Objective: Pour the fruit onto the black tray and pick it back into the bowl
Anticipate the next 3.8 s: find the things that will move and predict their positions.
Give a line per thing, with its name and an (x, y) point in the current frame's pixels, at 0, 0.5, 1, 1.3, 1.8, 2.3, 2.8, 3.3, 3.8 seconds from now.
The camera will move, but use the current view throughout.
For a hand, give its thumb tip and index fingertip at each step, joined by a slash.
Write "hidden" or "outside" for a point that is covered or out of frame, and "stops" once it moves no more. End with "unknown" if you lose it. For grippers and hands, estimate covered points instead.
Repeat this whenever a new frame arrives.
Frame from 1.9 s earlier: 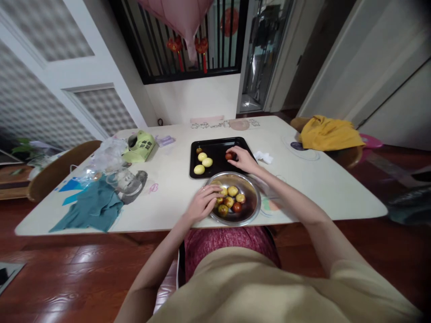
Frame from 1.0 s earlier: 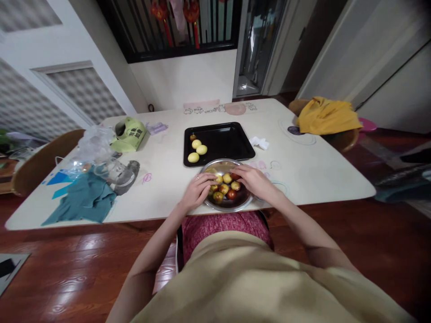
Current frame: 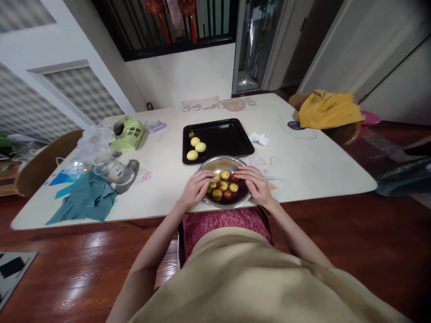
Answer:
brown-green jujube: (191, 135) (191, 134) (191, 134) (189, 128) (219, 178) (228, 180) (227, 179) hidden hidden
left hand: (209, 184)/(219, 182) (187, 137)/(195, 133) (190, 139)/(196, 137) (190, 133)/(194, 128) (223, 185)/(225, 175) (228, 186)/(234, 176) (228, 183)/(232, 176) (228, 183)/(231, 174) (226, 183)/(233, 177)
right hand: (245, 180)/(234, 178) (246, 180)/(233, 180) (245, 180)/(232, 180) (245, 180)/(231, 180) (246, 180)/(232, 180) (246, 180)/(233, 180) (247, 179)/(234, 181) (242, 184)/(233, 188) (247, 176)/(232, 179)

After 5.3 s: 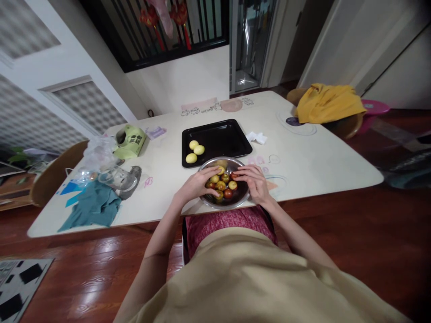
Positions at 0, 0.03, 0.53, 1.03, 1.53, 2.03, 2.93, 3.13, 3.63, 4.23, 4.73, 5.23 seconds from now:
yellow lemon: (191, 158) (191, 158) (191, 158) (191, 158) (191, 158) (189, 155) (219, 177) stops
left hand: (218, 196)/(225, 171) (218, 196)/(225, 171) (220, 193)/(225, 170) (197, 161)/(197, 156) (195, 159)/(193, 152) (194, 156)/(191, 149) (224, 182)/(225, 171) (224, 182)/(225, 168) (208, 169)/(211, 166) (190, 157)/(195, 155) (203, 169)/(210, 171) (207, 172)/(213, 174)
right hand: (246, 180)/(233, 181) (247, 180)/(233, 181) (250, 179)/(235, 181) (250, 179)/(235, 181) (249, 178)/(235, 182) (249, 178)/(234, 182) (247, 178)/(234, 181) (247, 178)/(234, 182) (248, 178)/(235, 182) (232, 158)/(228, 162) (204, 153)/(196, 150) (207, 152)/(198, 143)

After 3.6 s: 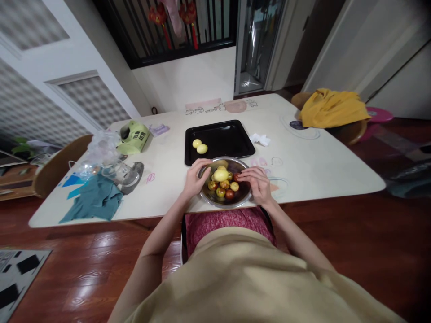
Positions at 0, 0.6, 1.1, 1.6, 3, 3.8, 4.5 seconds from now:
yellow lemon: (202, 149) (202, 149) (203, 150) (207, 146) (234, 179) stops
yellow lemon: (197, 144) (197, 144) (197, 144) (197, 144) (197, 144) (198, 144) (203, 158)
left hand: (210, 168)/(213, 166) (193, 156)/(198, 154) (206, 168)/(212, 170) (209, 171)/(215, 173) (209, 171)/(213, 173) (203, 148)/(202, 140) (207, 163)/(206, 152)
right hand: (250, 179)/(237, 182) (235, 159)/(230, 163) (207, 153)/(199, 149) (209, 152)/(201, 142) (243, 177)/(236, 173) (251, 175)/(238, 175) (251, 176)/(237, 175)

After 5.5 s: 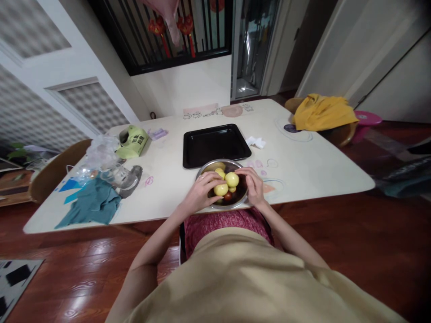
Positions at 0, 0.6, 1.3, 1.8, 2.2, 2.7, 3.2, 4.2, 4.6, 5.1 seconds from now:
steel bowl: (222, 184) (222, 184) (222, 184) (222, 184) (222, 184) (222, 184) (222, 184) (227, 177) (215, 145) (208, 140)
yellow lemon: (232, 179) (232, 179) (238, 186) (238, 178) (232, 178) (232, 178) (232, 178) (234, 174) (224, 147) hidden
yellow lemon: (221, 188) (220, 187) (223, 188) (223, 187) (223, 188) (222, 188) (222, 188) (221, 183) (208, 153) (202, 149)
left hand: (224, 197)/(228, 183) (225, 198)/(225, 172) (218, 189)/(219, 170) (214, 192)/(222, 182) (214, 194)/(223, 185) (209, 187)/(218, 176) (203, 180)/(212, 174) (228, 191)/(223, 160) (222, 156)/(214, 133) (215, 153)/(205, 136)
right hand: (248, 176)/(235, 176) (248, 176)/(235, 175) (235, 184)/(232, 176) (235, 184)/(236, 169) (228, 181)/(229, 171) (247, 173)/(237, 169) (248, 172)/(238, 169) (242, 177)/(241, 178) (228, 141)/(228, 145) (216, 132)/(217, 135)

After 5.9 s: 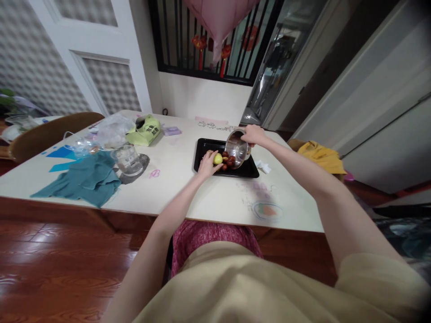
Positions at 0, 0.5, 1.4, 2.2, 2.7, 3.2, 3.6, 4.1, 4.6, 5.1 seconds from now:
steel bowl: (238, 148) (251, 149) (227, 201) stops
red-yellow jujube: hidden hidden (230, 167) (235, 165) (231, 191) (229, 195) (229, 197) (230, 212) stops
left hand: (222, 165)/(218, 151) (220, 165)/(219, 153) (215, 162)/(214, 156) (216, 164)/(220, 159) (217, 163)/(221, 159) (213, 162)/(216, 162) (207, 162)/(211, 163) (208, 161)/(211, 164) (210, 164)/(214, 167) (214, 171)/(215, 176)
right hand: (243, 139)/(244, 139) (267, 144)/(264, 143) (240, 171)/(239, 173) (232, 167)/(233, 163) (228, 194)/(225, 190) (226, 201)/(225, 196) (227, 203)/(224, 197) (229, 188)/(225, 185) (226, 171)/(225, 168) (234, 171)/(231, 166)

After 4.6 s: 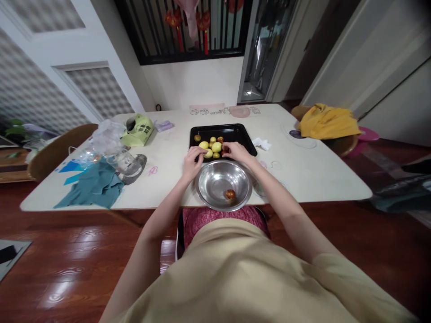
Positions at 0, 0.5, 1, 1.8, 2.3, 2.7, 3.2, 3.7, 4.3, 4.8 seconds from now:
red jujube: (225, 151) (231, 151) (227, 179) (230, 183) stops
red jujube: (228, 148) (228, 148) (228, 148) (229, 148) (230, 147) (223, 176) stops
red jujube: (223, 144) (223, 144) (223, 144) (223, 144) (223, 144) (223, 144) (223, 144) (222, 140) (228, 139) (215, 175)
left hand: (203, 152)/(208, 155) (207, 159)/(210, 163) (209, 161)/(212, 166) (209, 162)/(212, 167) (209, 162)/(212, 167) (209, 162)/(212, 167) (207, 158)/(210, 161) (222, 145)/(223, 140) (228, 144)/(230, 140) (215, 181)/(220, 174)
right hand: (224, 156)/(223, 153) (229, 154)/(225, 150) (230, 182)/(224, 182) (228, 150)/(225, 144) (226, 152)/(225, 146) (222, 182)/(216, 177) (221, 182)/(217, 176) (242, 175)/(235, 179) stops

